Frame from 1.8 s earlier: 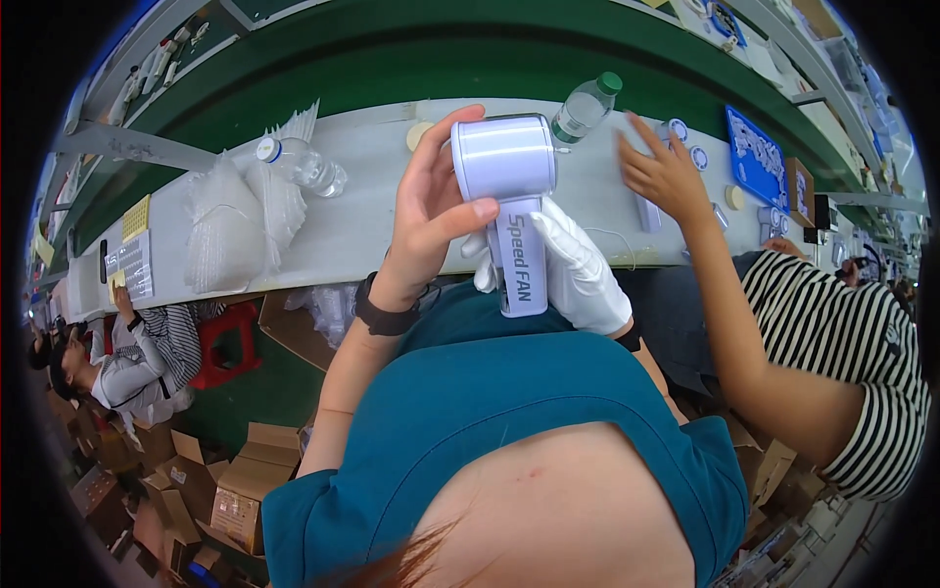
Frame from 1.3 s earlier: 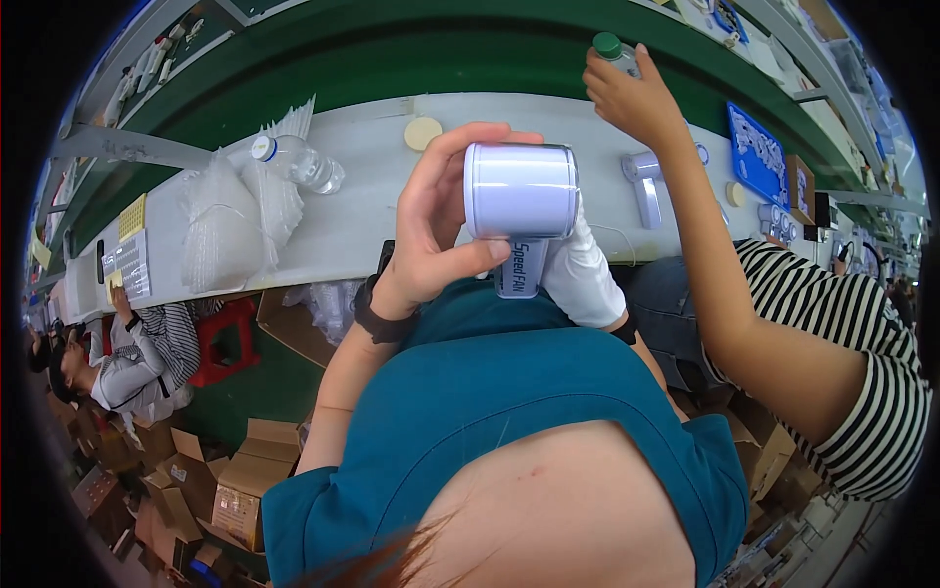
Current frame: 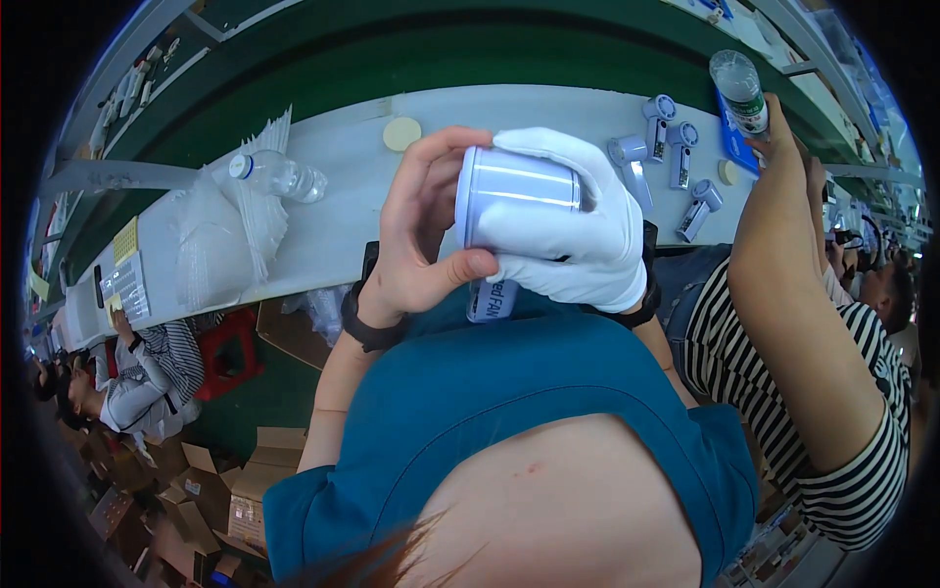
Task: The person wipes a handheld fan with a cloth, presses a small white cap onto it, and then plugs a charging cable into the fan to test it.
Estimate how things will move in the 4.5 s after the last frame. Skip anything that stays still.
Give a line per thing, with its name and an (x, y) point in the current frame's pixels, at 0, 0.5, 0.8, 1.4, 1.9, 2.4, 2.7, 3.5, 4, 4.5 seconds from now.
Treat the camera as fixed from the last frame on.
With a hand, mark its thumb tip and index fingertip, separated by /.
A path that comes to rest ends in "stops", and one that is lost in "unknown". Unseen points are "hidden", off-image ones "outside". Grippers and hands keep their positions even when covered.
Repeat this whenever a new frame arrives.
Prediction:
lavender handheld fan: (511, 228) (616, 155) (678, 152) (659, 69) (609, 58) (581, 73) (544, 67) (505, 137) (539, 215) (432, 272)
small white cap: hidden hidden hidden hidden hidden (588, 104) (556, 90) (543, 206) (320, 256) (316, 120)
left hand: (506, 278)/(476, 126) (621, 225)/(630, 28) unknown
right hand: (498, 256)/(494, 216) (538, 219)/(544, 143) (596, 197)/(615, 125) (615, 100)/(606, 75) (581, 75)/(571, 73) (541, 110)/(541, 79) (484, 143)/(481, 90) (458, 219)/(451, 146) (473, 233)/(465, 157) (471, 215)/(450, 156)

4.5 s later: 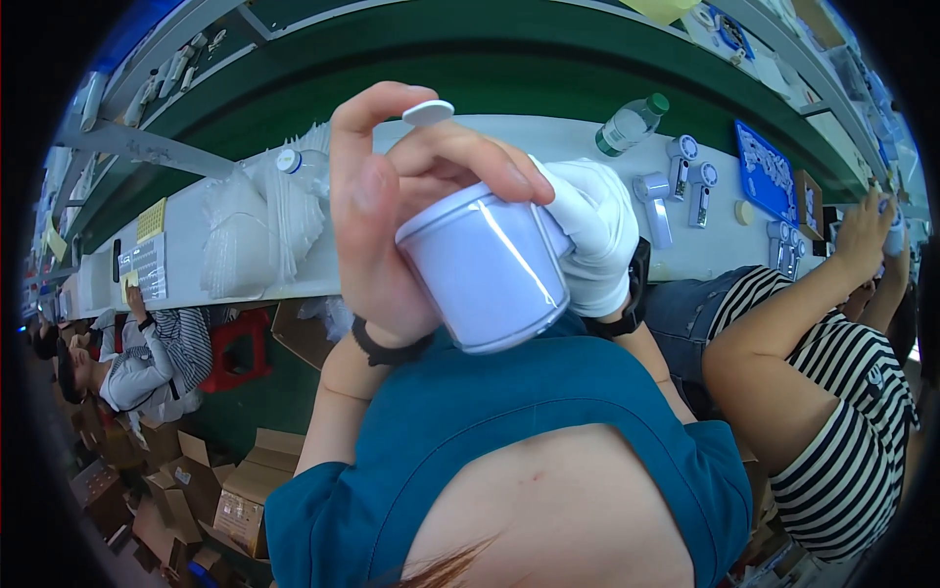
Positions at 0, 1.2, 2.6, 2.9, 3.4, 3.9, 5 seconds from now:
lavender handheld fan: (492, 265) (515, 260) (521, 233) (511, 230) (514, 217) (511, 218) (473, 186)
small white cap: (427, 112) (507, 167) (490, 127) (490, 121) (489, 115) (485, 119) hidden
left hand: (309, 188)/(417, 76) (338, 169)/(506, 138) (464, 110)/(486, 99) (468, 100)/(493, 107) (471, 102)/(489, 111) (465, 105)/(482, 112) (421, 94)/(481, 80)
right hand: (517, 227)/(509, 169) (514, 323)/(484, 245) (500, 287)/(507, 158) (504, 278)/(502, 177) (507, 263)/(497, 225) (496, 258)/(500, 170) (580, 124)/(500, 152)

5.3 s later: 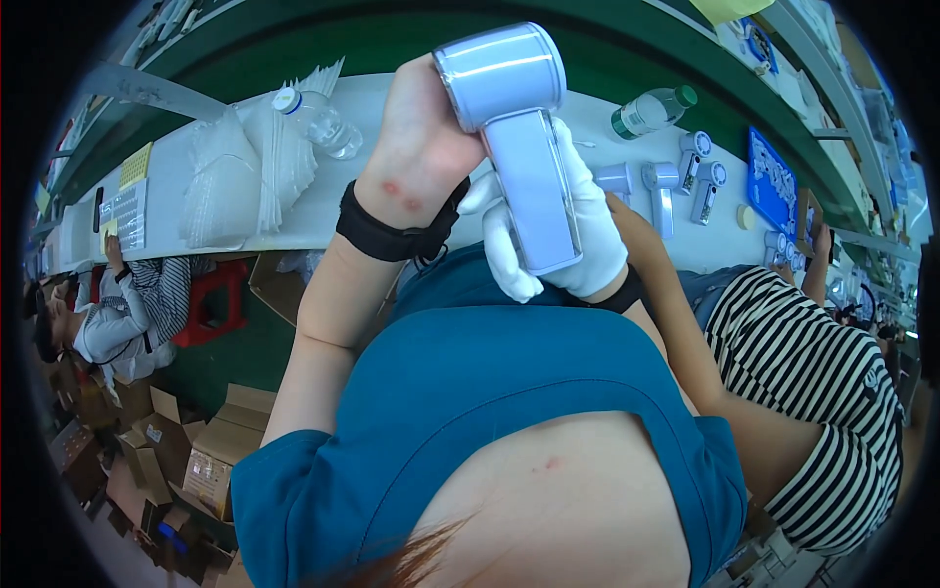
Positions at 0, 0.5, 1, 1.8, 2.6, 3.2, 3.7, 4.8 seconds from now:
lavender handheld fan: (515, 140) (513, 155) (501, 160) (519, 159) (510, 155) (546, 201) (558, 189) (518, 148)
small white cap: hidden hidden hidden (456, 51) (447, 74) (441, 92) (452, 81) (425, 25)
left hand: (449, 48)/(509, 43) (456, 66)/(508, 64) (453, 75)/(513, 70) (444, 47)/(495, 42) (434, 66)/(470, 60) (430, 84)/(465, 100) (429, 74)/(466, 80) (401, 24)/(440, 29)
right hand: (568, 121)/(471, 215) (526, 165)/(496, 230) (524, 161)/(479, 233) (529, 173)/(494, 178) (563, 214)/(519, 176) (663, 192)/(643, 154) (715, 200)/(660, 166) (622, 154)/(563, 147)

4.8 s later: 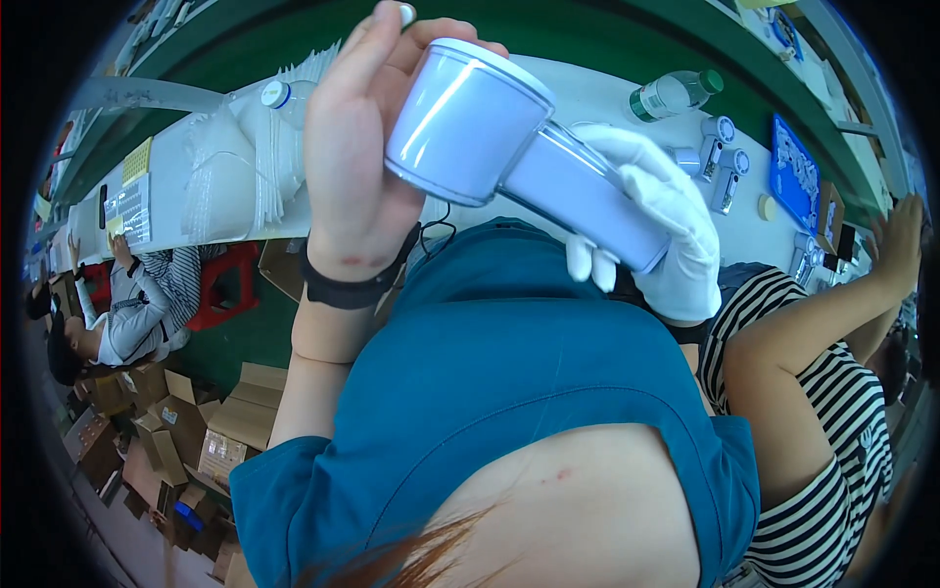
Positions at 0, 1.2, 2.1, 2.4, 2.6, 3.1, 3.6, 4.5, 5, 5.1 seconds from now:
lavender handheld fan: (521, 154) (509, 155) (543, 143) (543, 146) (566, 143) (558, 119) (580, 111) (655, 171) (687, 235) (686, 234)
small white cap: (405, 13) (461, 26) (468, 21) (469, 22) (460, 54) hidden hidden hidden (543, 111) (563, 94)
left hand: (377, 15)/(423, 17) (441, 12)/(458, 17) (441, 17)/(476, 22) (440, 23)/(474, 23) (444, 51)/(471, 50) (557, 233)/(557, 207) (565, 247)/(558, 237) (534, 158)/(519, 129) (554, 141)/(543, 116) (571, 110)/(558, 83)
right hand: (643, 162)/(575, 147) (557, 147)/(483, 180) (578, 120)/(496, 173) (595, 123)/(509, 176) (602, 128)/(525, 156) (534, 136)/(548, 115) (561, 124)/(564, 107) (616, 211)/(639, 154) (660, 254)/(677, 224) (658, 254)/(678, 221)

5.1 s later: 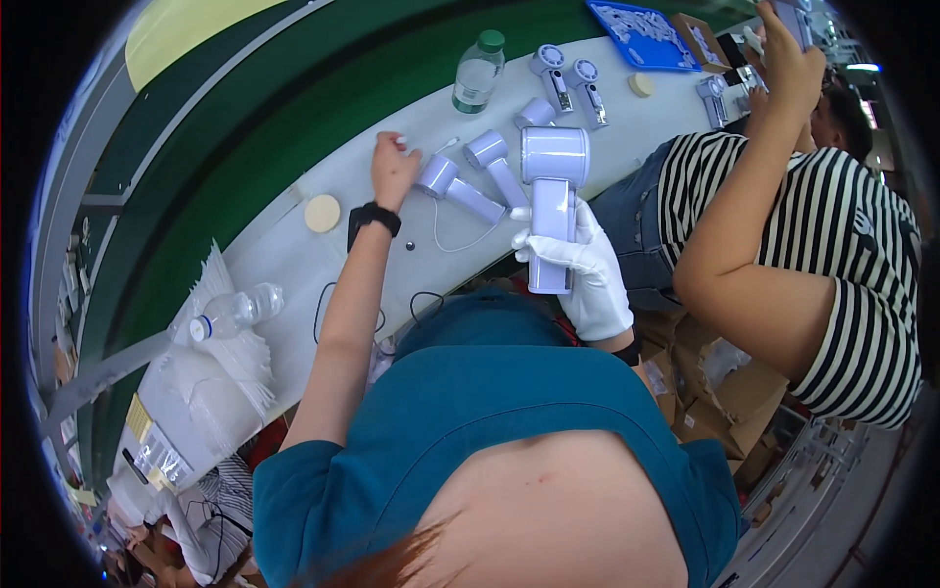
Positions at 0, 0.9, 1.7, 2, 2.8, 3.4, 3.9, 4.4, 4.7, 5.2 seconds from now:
lavender handheld fan: (554, 198) (333, 224) (529, 408) (610, 366) (575, 160) (385, 79) (303, 83) (270, 127) stops
small white cap: (401, 143) (308, 237) (468, 315) (483, 281) (437, 211) (418, 254) (365, 241) (361, 246) (385, 254) (376, 258)
white charging cable: (438, 235) (382, 231) (498, 281) (501, 263) (452, 214) (441, 236) (391, 231) (390, 222) (413, 229) (395, 232)
lavender handheld fan: (457, 188) (457, 188) (457, 188) (457, 188) (457, 188) (457, 188) (457, 188) (440, 182) (435, 190) (465, 217)
left hand: (417, 150)/(391, 137) (326, 219)/(313, 228) (501, 305)/(471, 313) (517, 282)/(489, 289) (469, 202)/(452, 210) (440, 236)/(421, 250) (378, 223)/(366, 233) (377, 228)/(372, 242) (407, 236)/(397, 252) (392, 238)/(386, 254)
right hand: (537, 240)/(545, 189) (500, 222)/(472, 198) (535, 150)/(475, 201) (533, 165)/(514, 195) (457, 138)/(472, 125) (363, 113)/(369, 108) (330, 108)/(345, 82) (454, 206)/(469, 181) (431, 203)/(438, 200) (498, 171)/(435, 145)

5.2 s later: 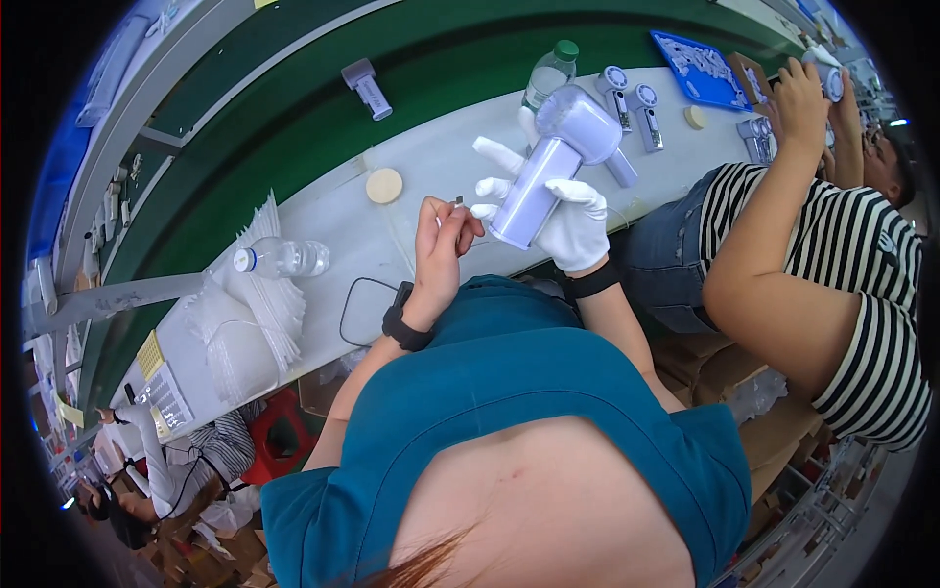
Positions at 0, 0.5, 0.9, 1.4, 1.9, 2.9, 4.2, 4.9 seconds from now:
small white cap: (439, 223) (475, 234) (483, 225) (475, 208) (472, 215) (415, 219) (409, 233) hidden
white charging cable: (458, 207) (500, 222) (494, 224) (486, 209) (483, 213) (424, 212) (421, 222) hidden
lavender handheld fan: (552, 162) (522, 155) (532, 163) (531, 168) (536, 158) (425, 164) (447, 175) (393, 254)
left hand: (458, 207)/(449, 222) (502, 228)/(478, 233) (500, 226)/(483, 226) (492, 214)/(482, 213) (487, 211)/(478, 213) (437, 216)/(429, 222) (423, 220)/(417, 232) (426, 231)/(413, 236)
right hand: (572, 151)/(515, 125) (520, 119)/(506, 133) (509, 152)/(511, 155) (507, 157)/(508, 155) (493, 156)/(501, 155) (422, 144)/(422, 158) (525, 132)/(423, 164) (520, 239)/(408, 192)

